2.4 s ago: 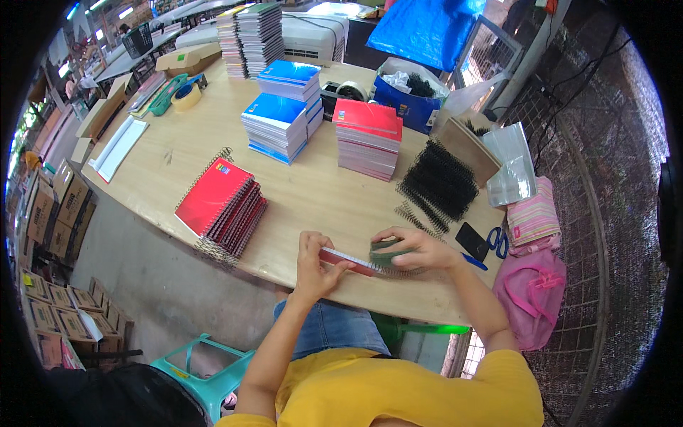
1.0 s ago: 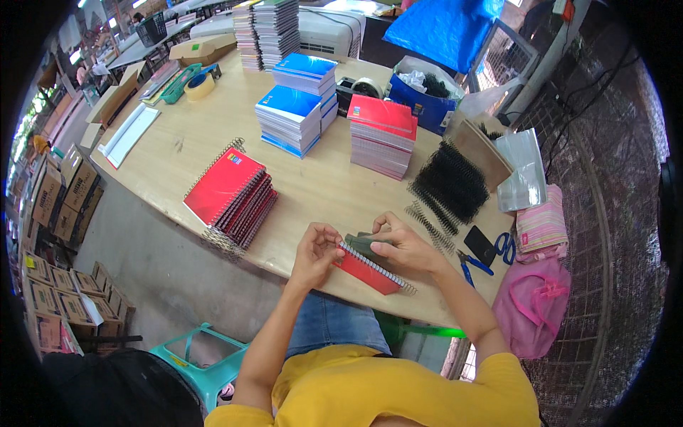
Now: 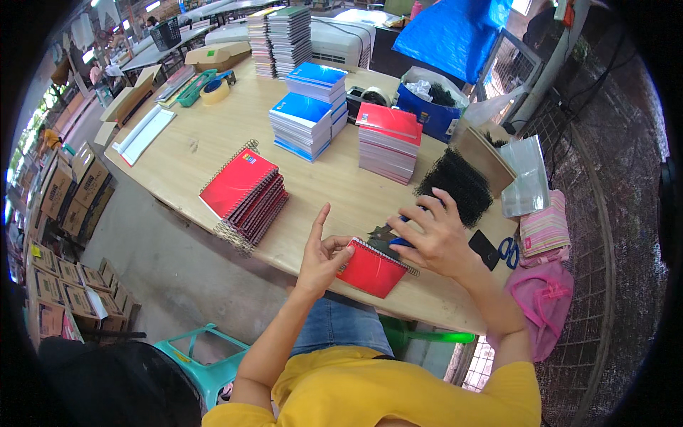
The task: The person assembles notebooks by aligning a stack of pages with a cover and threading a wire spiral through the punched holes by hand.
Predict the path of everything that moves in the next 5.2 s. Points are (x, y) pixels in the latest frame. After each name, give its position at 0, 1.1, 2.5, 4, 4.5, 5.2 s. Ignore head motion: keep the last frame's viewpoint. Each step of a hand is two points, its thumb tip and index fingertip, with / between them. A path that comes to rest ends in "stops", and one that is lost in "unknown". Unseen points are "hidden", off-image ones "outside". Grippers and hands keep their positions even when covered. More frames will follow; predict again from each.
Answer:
dark green rubber pad: (382, 239) (382, 239) (382, 239) (382, 239) (351, 220) (401, 244)
blue-handled pliers: (399, 237) (456, 254) (480, 267) stops
red notebook: (371, 270) (231, 173) (235, 182) stops
red notebook: (388, 120) (388, 120) (368, 256) (371, 250) (362, 258) (369, 259)
black wire spiral: (384, 256) (223, 148) (226, 165) stops
black wire spiral: (430, 228) (430, 228) (436, 217) (412, 240) (406, 252) (410, 271)
left hand: (354, 250)/(326, 207) (193, 175)/(194, 159) (350, 253)/(354, 242) (358, 244)/(359, 239) (366, 258)/(349, 243) (375, 260)/(353, 240)
right hand: (399, 246)/(396, 221) (456, 263)/(460, 249) (435, 226)/(438, 218) (401, 252)/(406, 241) (358, 236)/(355, 211) (412, 251)/(396, 251)

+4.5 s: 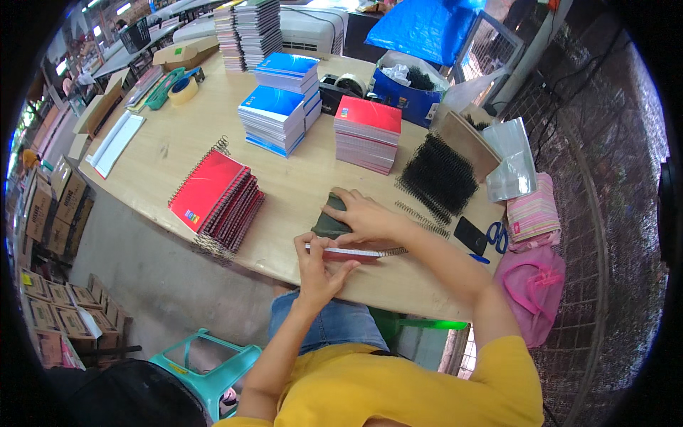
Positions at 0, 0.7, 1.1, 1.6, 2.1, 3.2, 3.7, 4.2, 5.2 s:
dark green rubber pad: (331, 219) (387, 242) (383, 242) (358, 250) (358, 241) (320, 206) stops
blue-handled pliers: (478, 258) (478, 258) (478, 258) (478, 258) (478, 258) (375, 252) (367, 260) (458, 249) (471, 259)
red notebook: (346, 255) (354, 256) (359, 259) (358, 264) (359, 271) (356, 281) (354, 280) (204, 201) (203, 190)
black wire spiral: (393, 252) (398, 271) (394, 264) (369, 269) (373, 265) (371, 265) (366, 262) (215, 204) (219, 202)
left hand: (351, 257)/(331, 243) (360, 258)/(335, 240) (361, 260)/(341, 240) (334, 248)/(333, 242) (338, 251)/(323, 226) (342, 253)/(322, 212) (336, 251)/(323, 224) (236, 163)/(237, 165) (337, 101)/(324, 93)
right hand: (340, 233)/(334, 207) (398, 247)/(381, 247) (386, 245)/(374, 243) (376, 243)/(368, 248) (372, 235)/(361, 233) (384, 249)/(376, 226) (372, 257)/(367, 241) (458, 255)/(464, 238) (388, 228)/(390, 209)

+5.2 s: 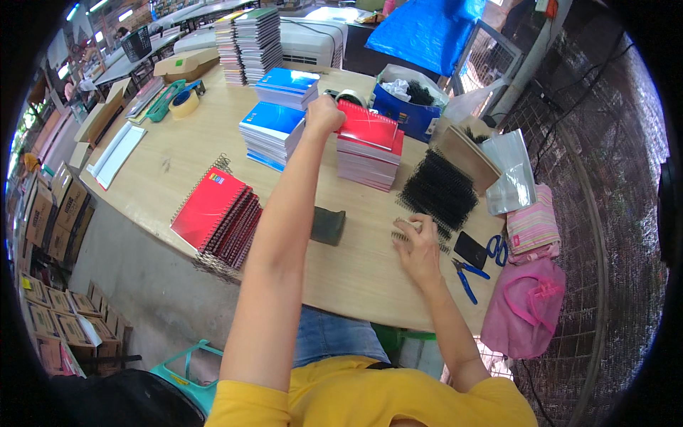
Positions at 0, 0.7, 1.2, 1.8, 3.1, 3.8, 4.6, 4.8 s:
dark green rubber pad: (327, 225) (327, 225) (327, 225) (327, 225) (388, 267) (394, 251) (359, 253) (359, 253)
red notebook: (366, 125) (368, 260) (366, 261) (363, 261) (356, 273) (365, 276) (358, 275) (353, 274)
black wire spiral: (414, 239) (419, 249) (406, 256) (399, 259) (396, 282) (382, 276) (367, 263) (361, 259)
left hand: (346, 117)/(333, 108) (347, 255)/(351, 247) (345, 256)/(350, 249) (343, 259)/(351, 251) (365, 276)/(342, 256) (350, 271)/(339, 255) (336, 266)/(319, 232) (333, 261)/(315, 230)
right hand: (393, 244)/(396, 225) (413, 252)/(408, 245) (404, 259)/(403, 254) (395, 263)/(398, 254) (406, 271)/(384, 265) (385, 262)/(377, 252) (452, 269)/(462, 251) (458, 286)/(468, 265)

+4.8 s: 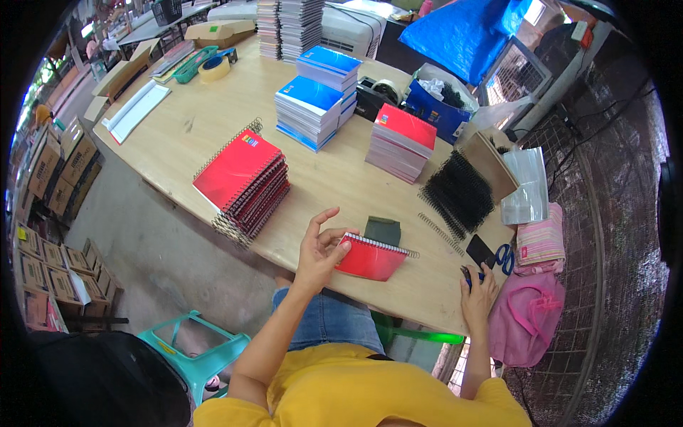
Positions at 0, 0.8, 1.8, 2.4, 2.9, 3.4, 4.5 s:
dark green rubber pad: (382, 231) (382, 231) (382, 231) (382, 231) (382, 242) (366, 189) (366, 189)
blue-handled pliers: (471, 278) (400, 246) (469, 280) stops
red notebook: (369, 259) (372, 281) (238, 162) stops
red notebook: (406, 126) (406, 126) (406, 126) (406, 126) (406, 126) (400, 124) (382, 242)
black wire spiral: (381, 244) (389, 271) (225, 143) stops
black wire spiral: (441, 234) (441, 234) (441, 234) (441, 234) (441, 234) (441, 234) (423, 246)
left hand: (351, 243)/(336, 210) (358, 255)/(343, 217) (199, 168)/(195, 155) (209, 119)/(247, 131) (155, 139)/(167, 95) (389, 120)/(368, 106) (368, 234)/(369, 229)
right hand: (462, 286)/(475, 267) (404, 254)/(390, 230) (467, 287)/(474, 273) (266, 137)/(306, 136) (367, 255)/(371, 215) (398, 221)/(407, 195) (417, 251)/(417, 241)

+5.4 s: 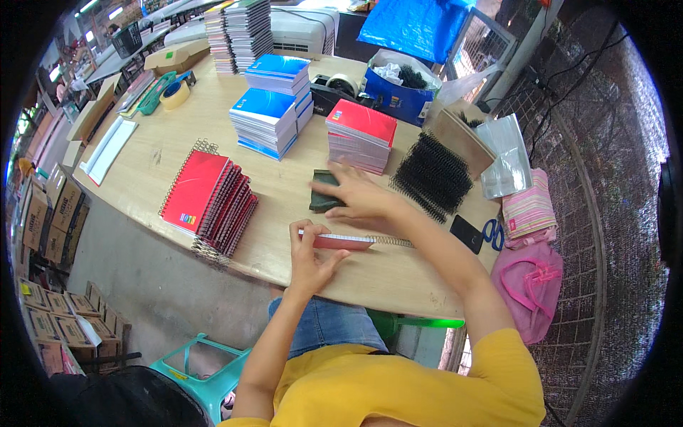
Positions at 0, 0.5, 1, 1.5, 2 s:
dark green rubber pad: (326, 192) (376, 234) (389, 226) (375, 240) (376, 233)
red notebook: (341, 242) (343, 246) (350, 249) (355, 250) (360, 250)
black wire spiral: (392, 241) (395, 255) (397, 256) (402, 264) (392, 256)
left hand: (339, 244)/(324, 231) (346, 246)/(323, 230) (354, 249)/(330, 231) stops
right hand: (330, 212)/(321, 189) (380, 238)/(371, 235) (388, 227)/(373, 228) (380, 236)/(375, 234) (371, 239)/(367, 235)

